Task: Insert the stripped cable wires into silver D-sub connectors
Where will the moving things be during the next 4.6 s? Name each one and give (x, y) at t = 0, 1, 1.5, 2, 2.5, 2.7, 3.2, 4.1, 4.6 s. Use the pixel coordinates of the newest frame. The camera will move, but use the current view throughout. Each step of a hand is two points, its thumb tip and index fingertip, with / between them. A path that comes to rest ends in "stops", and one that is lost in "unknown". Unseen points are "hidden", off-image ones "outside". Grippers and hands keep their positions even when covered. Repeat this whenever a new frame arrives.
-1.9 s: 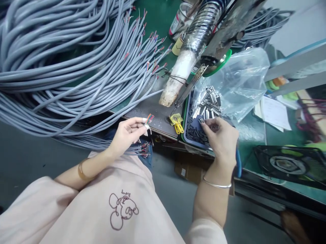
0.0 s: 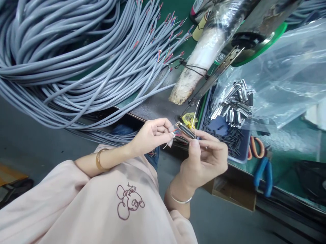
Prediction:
gray cable with stripped colored wires: (170, 134) (167, 127) (169, 122) (169, 119) (170, 119) (168, 120) (165, 123) stops
silver D-sub connector: (186, 131) (182, 127) (182, 122) (183, 121) (184, 121) (182, 122) (179, 128) (182, 121) (183, 120)
left hand: (177, 138)/(170, 135) (174, 130)/(168, 129) (177, 125)/(169, 125) (177, 124)/(170, 123) (179, 123)/(170, 122) (176, 125)/(168, 123) (175, 132)/(167, 125) (175, 123)/(167, 122) (176, 122)/(169, 122)
right hand: (193, 137)/(195, 143) (179, 140)/(179, 142) (181, 134)/(182, 137) (181, 131)/(182, 135) (182, 131)/(183, 135) (181, 132)/(182, 137) (182, 135)/(184, 139) (179, 131)/(181, 134) (180, 130)/(181, 133)

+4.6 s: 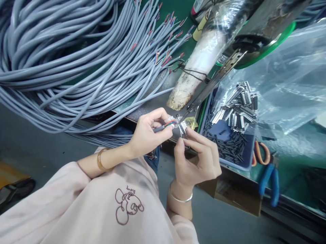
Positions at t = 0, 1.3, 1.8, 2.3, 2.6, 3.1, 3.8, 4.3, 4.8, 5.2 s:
gray cable with stripped colored wires: (161, 127) (150, 140) (130, 151) (144, 150) (154, 147) (163, 148) (161, 136) (166, 128) (171, 124) (170, 123)
silver D-sub connector: (182, 126) (162, 145) (143, 161) (148, 154) (158, 155) (174, 157) (173, 136) (176, 128) (180, 124) (182, 125)
thin silver solder wire: hidden (183, 143) (187, 145) (181, 145) (182, 139) (187, 126) (205, 139) (195, 126) (196, 120) (196, 119)
left hand: (174, 128)/(167, 128) (150, 139)/(151, 141) (131, 146)/(128, 152) (148, 149)/(145, 151) (166, 159)/(154, 144) (175, 158)/(161, 146) (173, 142)/(157, 136) (179, 130)/(164, 129) (179, 126)/(167, 125) (178, 127)/(168, 125)
right hand: (178, 136)/(179, 140) (156, 159)/(152, 156) (159, 159)/(162, 155) (148, 153)/(146, 153) (159, 145)/(158, 148) (179, 148)/(177, 140) (210, 163)/(222, 158) (175, 139)/(177, 144) (180, 135)/(182, 139) (180, 135)/(181, 140)

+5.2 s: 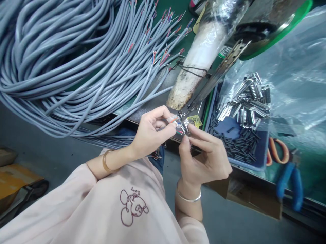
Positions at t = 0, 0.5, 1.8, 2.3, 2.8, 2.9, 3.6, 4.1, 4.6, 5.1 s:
gray cable with stripped colored wires: (171, 123) (170, 127) (157, 138) (161, 137) (165, 127) (164, 126) (166, 128) (163, 132) (163, 129) (161, 127)
silver D-sub connector: (183, 125) (181, 126) (178, 134) (174, 131) (179, 124) (179, 123) (181, 125) (176, 133) (180, 123) (181, 122)
left hand: (179, 127)/(169, 126) (179, 130)/(167, 129) (170, 144)/(169, 137) (170, 140)/(160, 137) (174, 132)/(166, 131) (174, 131)/(167, 130) (174, 132)/(167, 126) (173, 136)/(163, 131) (175, 129)/(168, 128) (177, 127)/(169, 127)
right hand: (182, 135)/(183, 140) (184, 136)/(184, 141) (180, 138)/(183, 145) (180, 139)/(181, 145) (180, 133)/(181, 138) (180, 132)/(182, 136) (185, 137)/(186, 140) (175, 144)/(181, 145) (180, 135)/(182, 141) (179, 132)/(182, 138)

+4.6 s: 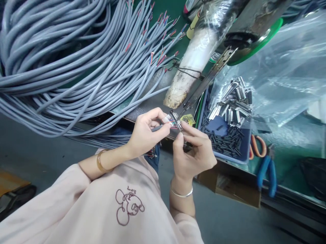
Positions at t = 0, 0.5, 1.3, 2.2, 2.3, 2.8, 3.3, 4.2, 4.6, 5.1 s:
gray cable with stripped colored wires: (160, 127) (158, 125) (161, 132) (158, 128) (157, 128) (157, 132) (158, 125) (158, 125) (157, 129) (159, 139)
silver D-sub connector: (176, 121) (177, 120) (174, 124) (174, 120) (174, 119) (174, 122) (175, 118) (177, 117) (174, 123) (174, 145)
left hand: (172, 127)/(164, 126) (173, 124)/(166, 125) (173, 135)/(165, 133) (171, 127)/(166, 129) (170, 128)/(165, 130) (171, 131)/(168, 133) (167, 124)/(168, 129) (168, 124)/(170, 128) (165, 131)/(167, 134) (168, 147)/(166, 138)
right hand: (176, 133)/(178, 139) (175, 130)/(178, 136) (176, 134)/(178, 138) (174, 129)/(176, 136) (173, 130)/(176, 136) (175, 131)/(178, 135) (175, 127)/(177, 130) (176, 126)/(178, 131) (175, 132)/(178, 136) (173, 145)/(177, 149)

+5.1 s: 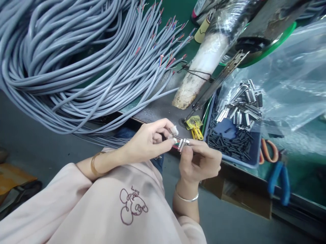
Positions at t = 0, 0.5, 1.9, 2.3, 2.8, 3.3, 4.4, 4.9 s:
gray cable with stripped colored wires: (167, 138) (161, 148) (166, 126) (166, 128) (166, 126) (166, 124) (163, 131) (159, 147)
silver D-sub connector: (183, 144) (182, 147) (183, 120) (183, 120) (185, 118) (185, 117) (180, 125) (180, 145)
thin silver solder wire: hidden (193, 124) (201, 112) (201, 112) hidden hidden (200, 115) hidden
left hand: (177, 146)/(174, 137) (175, 154)/(173, 156) (178, 126)/(174, 128) (179, 128)/(175, 131) (177, 125)/(178, 129) (177, 123)/(178, 128) (172, 132)/(175, 136) (165, 150)/(174, 155)
right hand: (181, 144)/(185, 149) (187, 137)/(189, 145) (181, 131)/(184, 136) (183, 131)/(186, 136) (184, 128)/(185, 132) (185, 128)/(187, 132) (184, 137)/(186, 140) unknown

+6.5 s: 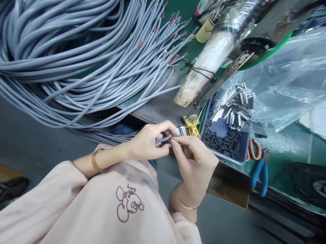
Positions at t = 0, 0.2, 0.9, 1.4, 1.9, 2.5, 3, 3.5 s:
gray cable with stripped colored wires: (162, 140) (160, 141) (162, 139) (163, 140) (166, 125) (173, 116) (173, 115) (171, 120)
silver D-sub connector: (182, 131) (182, 134) (181, 132) (186, 132) (179, 123) (187, 116) (187, 113) (182, 118)
left hand: (167, 145)/(176, 139) (166, 148)/(171, 141) (175, 146)/(170, 139) (179, 147)/(176, 146) (175, 133)/(167, 130) (183, 123)/(176, 119) (183, 121)/(174, 118) (176, 125)/(172, 123)
right hand: (172, 140)/(170, 142) (183, 142)/(190, 133) (182, 136)/(183, 131) (188, 136)/(188, 131) (216, 144)/(223, 138) (188, 126)/(189, 130) (187, 124)/(184, 123) (208, 136)/(219, 132)

